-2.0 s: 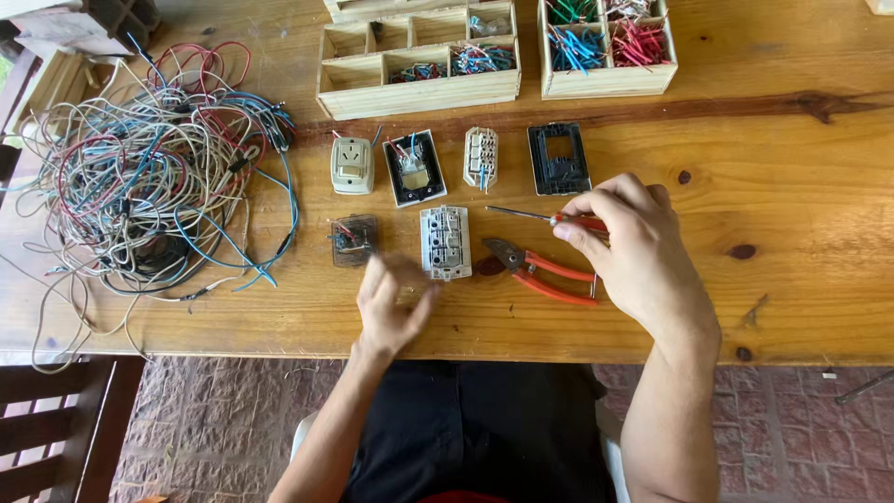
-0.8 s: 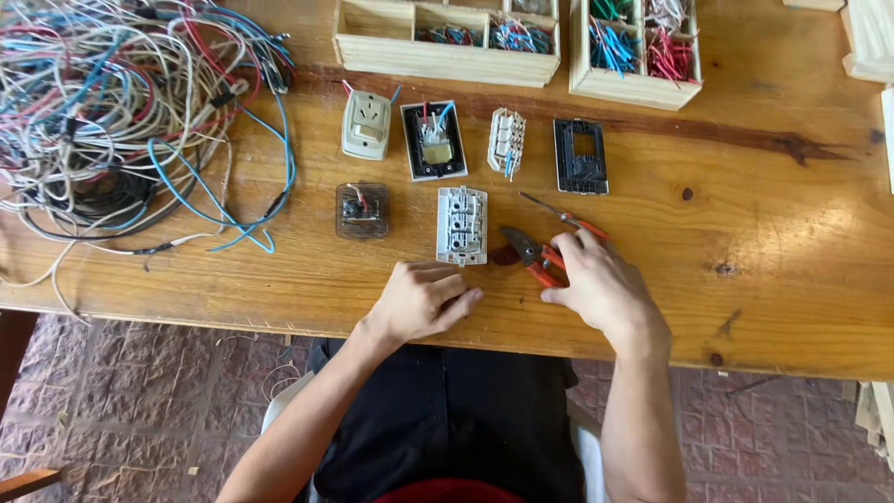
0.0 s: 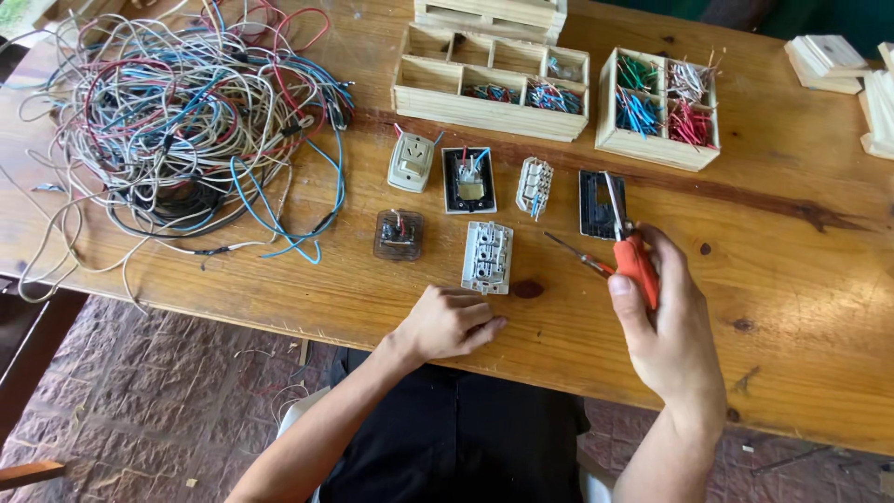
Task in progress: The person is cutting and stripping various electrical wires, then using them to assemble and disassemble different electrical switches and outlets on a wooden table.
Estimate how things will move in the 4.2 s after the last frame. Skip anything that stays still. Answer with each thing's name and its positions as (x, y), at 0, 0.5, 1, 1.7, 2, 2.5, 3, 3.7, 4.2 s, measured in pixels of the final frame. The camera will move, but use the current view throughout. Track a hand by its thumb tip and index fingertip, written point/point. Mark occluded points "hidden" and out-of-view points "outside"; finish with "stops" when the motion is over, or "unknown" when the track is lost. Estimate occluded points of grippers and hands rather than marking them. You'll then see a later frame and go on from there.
orange-handled cutting shears: (630, 254) (624, 242) (625, 260) (620, 268) (616, 269) (615, 278) (489, 224) (213, 123) (272, 116)
left hand: (504, 318)/(471, 327) (504, 322)/(479, 327) (389, 282)/(395, 266) (283, 204)/(276, 195) (185, 137)/(172, 107) (202, 135)/(199, 119) (168, 88)/(166, 83) (142, 62)/(141, 59) outside
right hand: (619, 279)/(644, 229) (613, 278)/(640, 230) (606, 290)/(639, 235) (609, 304)/(632, 242) (607, 307)/(631, 244) (605, 312)/(630, 253) (475, 259)/(493, 194) (196, 138)/(225, 109) (245, 156)/(295, 125)

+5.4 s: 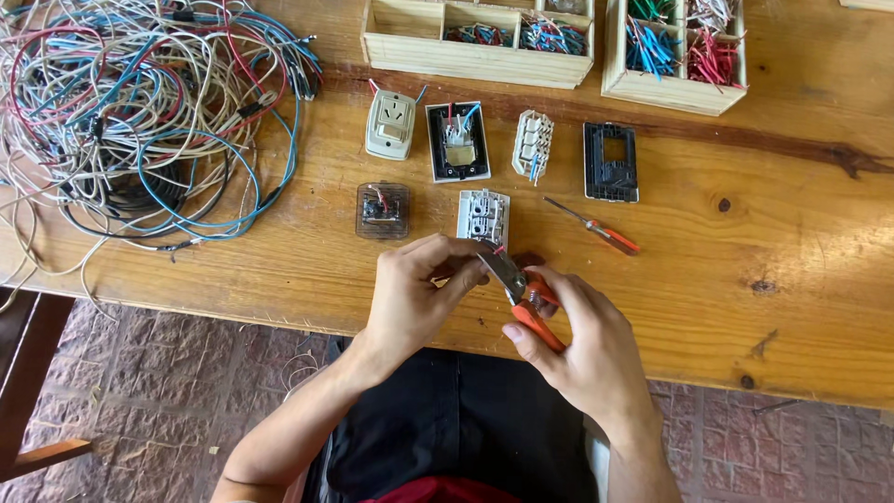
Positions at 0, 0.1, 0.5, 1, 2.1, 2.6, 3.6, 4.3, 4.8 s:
orange-handled cutting shears: (524, 298) (522, 294) (532, 295) (524, 301) (531, 305) (537, 330) (675, 298) (734, 139) (844, 124)
short red wire piece: (494, 251) (495, 252) (497, 256) (486, 259) (482, 268) (448, 303) (426, 104) outside (521, 235)
left hand: (486, 267)/(486, 256) (486, 269)/(483, 260) (490, 271)/(488, 266) (474, 268)/(483, 289) (485, 275)/(487, 282) (504, 310)/(427, 312) (469, 112)/(464, 127) outside (562, 224)/(591, 196)
right hand: (505, 328)/(527, 272) (504, 326)/(527, 273) (509, 329)/(530, 299) (508, 332)/(530, 300) (524, 332)/(516, 303) (525, 355)/(505, 329) (593, 369)/(536, 307) (640, 302)/(600, 256) (689, 198)/(641, 184)

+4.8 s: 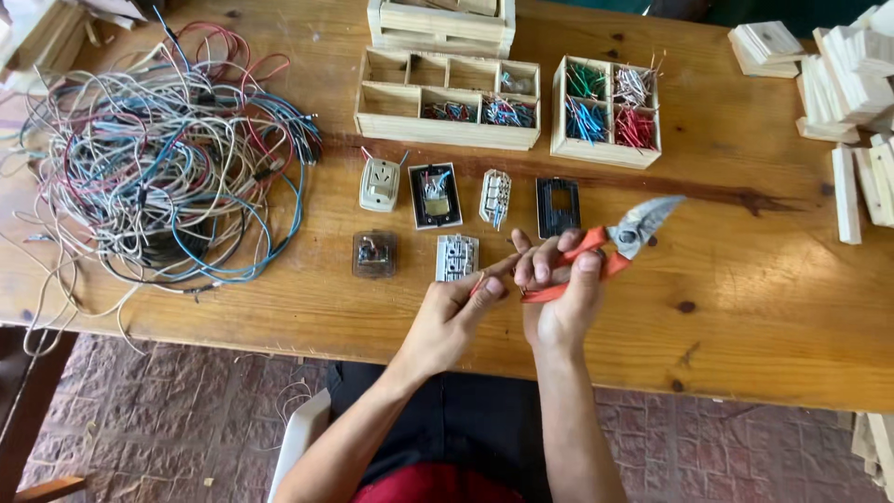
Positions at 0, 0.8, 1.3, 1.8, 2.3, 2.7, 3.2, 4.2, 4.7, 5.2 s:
orange-handled cutting shears: (601, 250) (512, 295) (490, 287) stops
short red wire piece: (479, 284) (461, 272) (473, 324) (478, 301) (467, 301) (457, 310) (470, 303) (465, 240) stops
left hand: (506, 277)/(528, 254) (458, 277)/(474, 296) (472, 315)/(466, 348) (472, 303)/(471, 302) (456, 306)/(460, 304) (466, 319)/(464, 309) (450, 298)/(452, 289) (468, 298)/(450, 248) stops
right hand: (594, 256)/(565, 244) (502, 307)/(531, 270) (478, 325)/(478, 320) (480, 300)/(481, 302) (471, 303)/(469, 305) (458, 326)/(464, 307) (474, 322)/(480, 305) (475, 237)/(473, 227) (478, 241)/(475, 235) (467, 246)/(468, 233)

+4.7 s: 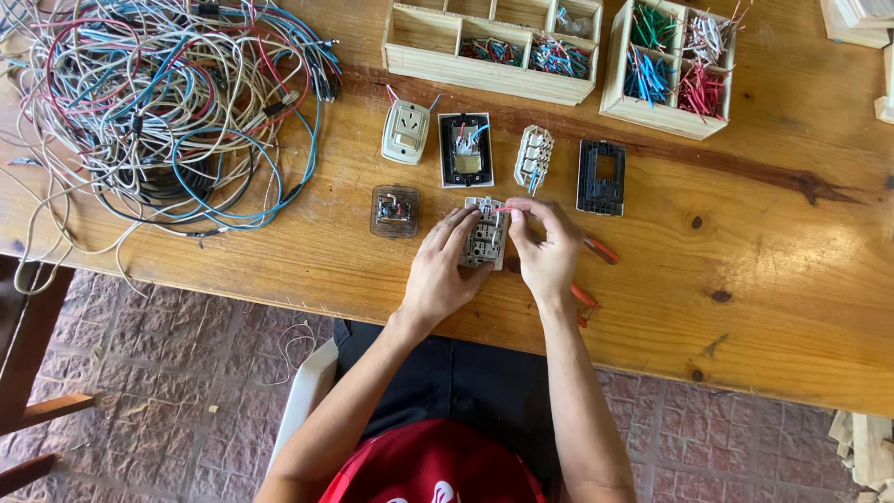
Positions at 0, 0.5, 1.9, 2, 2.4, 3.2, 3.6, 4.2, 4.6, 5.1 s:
small orange-handled screwdriver: (588, 240) (588, 240) (588, 240) (588, 240) (588, 240) (578, 276) (563, 260) (548, 241) stops
orange-handled cutting shears: (578, 292) (578, 292) (559, 275) stops
white triple switch module: (483, 232) (484, 234) (491, 238) (490, 238) (494, 236) (502, 269) (495, 260) (488, 247) stops
short red wire piece: (504, 210) (502, 210) (511, 212) (510, 211) (509, 207) (495, 237) (492, 234) (499, 223) stops
left hand: (493, 267)/(482, 212) (493, 267)/(483, 213) (496, 217)/(498, 214) (496, 216)/(498, 213) (503, 275)/(491, 192) (495, 313)/(498, 227) (498, 303)/(494, 224) (496, 281)/(490, 215) stops
right hand: (515, 207)/(513, 201) (502, 212)/(506, 198) (560, 289)/(568, 272) (549, 293)/(566, 272) (585, 256)/(599, 234) (593, 291)/(582, 270) (565, 266)/(592, 230) (550, 244)/(567, 215) (552, 248)/(571, 217) (558, 221)/(566, 221)

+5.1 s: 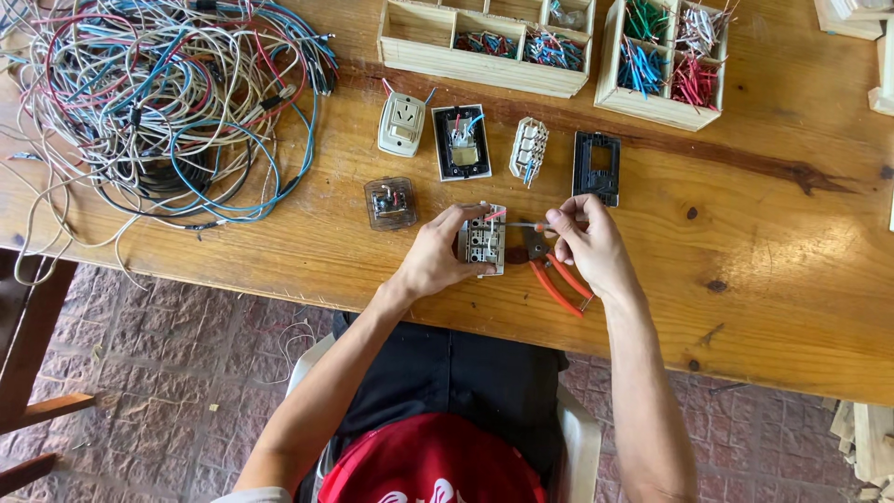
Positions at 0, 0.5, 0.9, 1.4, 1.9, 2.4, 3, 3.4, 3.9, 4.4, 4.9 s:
small orange-handled screwdriver: (543, 226) (537, 226) (538, 232) (561, 233) (571, 238) stops
orange-handled cutting shears: (552, 270) (552, 270) (552, 270) (552, 270) (552, 270) (539, 267) (586, 240) (571, 258) (581, 252) (581, 253) (432, 236)
left hand: (495, 272)/(487, 209) (496, 270)/(486, 207) (495, 271)/(486, 209) (499, 271)/(491, 207) (482, 278)/(475, 226) (284, 239)/(278, 231) (300, 226)/(297, 216) (225, 178)/(219, 166) (152, 138)/(155, 132) (124, 101)/(148, 123) (96, 46)/(85, 60)
right hand: (552, 212)/(560, 212) (533, 230)/(541, 226) (535, 213)/(540, 242) (571, 223)/(562, 236) (567, 252)/(581, 233) (541, 296)/(561, 260) (579, 265)/(583, 234) (553, 274)/(574, 243) (563, 270)/(577, 241) (561, 271)/(576, 240) (438, 263)/(462, 187)

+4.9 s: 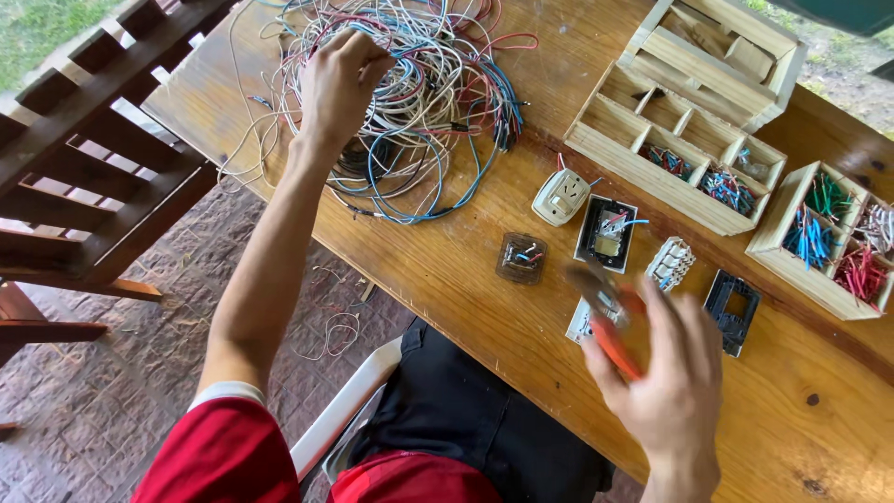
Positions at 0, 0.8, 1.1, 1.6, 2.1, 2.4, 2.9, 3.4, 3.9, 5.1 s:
orange-handled cutting shears: (609, 313) (414, 96) (412, 92) (502, 136) (676, 359) (685, 385) (694, 408) (687, 404) (673, 399) (656, 402)
short thin wire piece: hidden (368, 49) (372, 48) outside (655, 295) (662, 331) (673, 357) (656, 355) (667, 357) (645, 358)
left hand: (390, 56)/(378, 62) (378, 43)/(369, 48) (381, 44)/(370, 48) (354, 7)/outside (638, 299)/(652, 247) (656, 347)/(668, 304) (665, 366)/(679, 363) (651, 362)/(670, 362) (659, 359)/(659, 358) (642, 361)/(653, 367)
right hand: (590, 336)/(646, 282) (410, 125)/(425, 74) (404, 124)/(436, 86) (493, 174)/(531, 126) (640, 371)/(687, 339) (649, 394)/(695, 370) (658, 413)/(705, 375) (654, 412)/(707, 372) (642, 403)/(671, 374) (626, 403)/(669, 377)

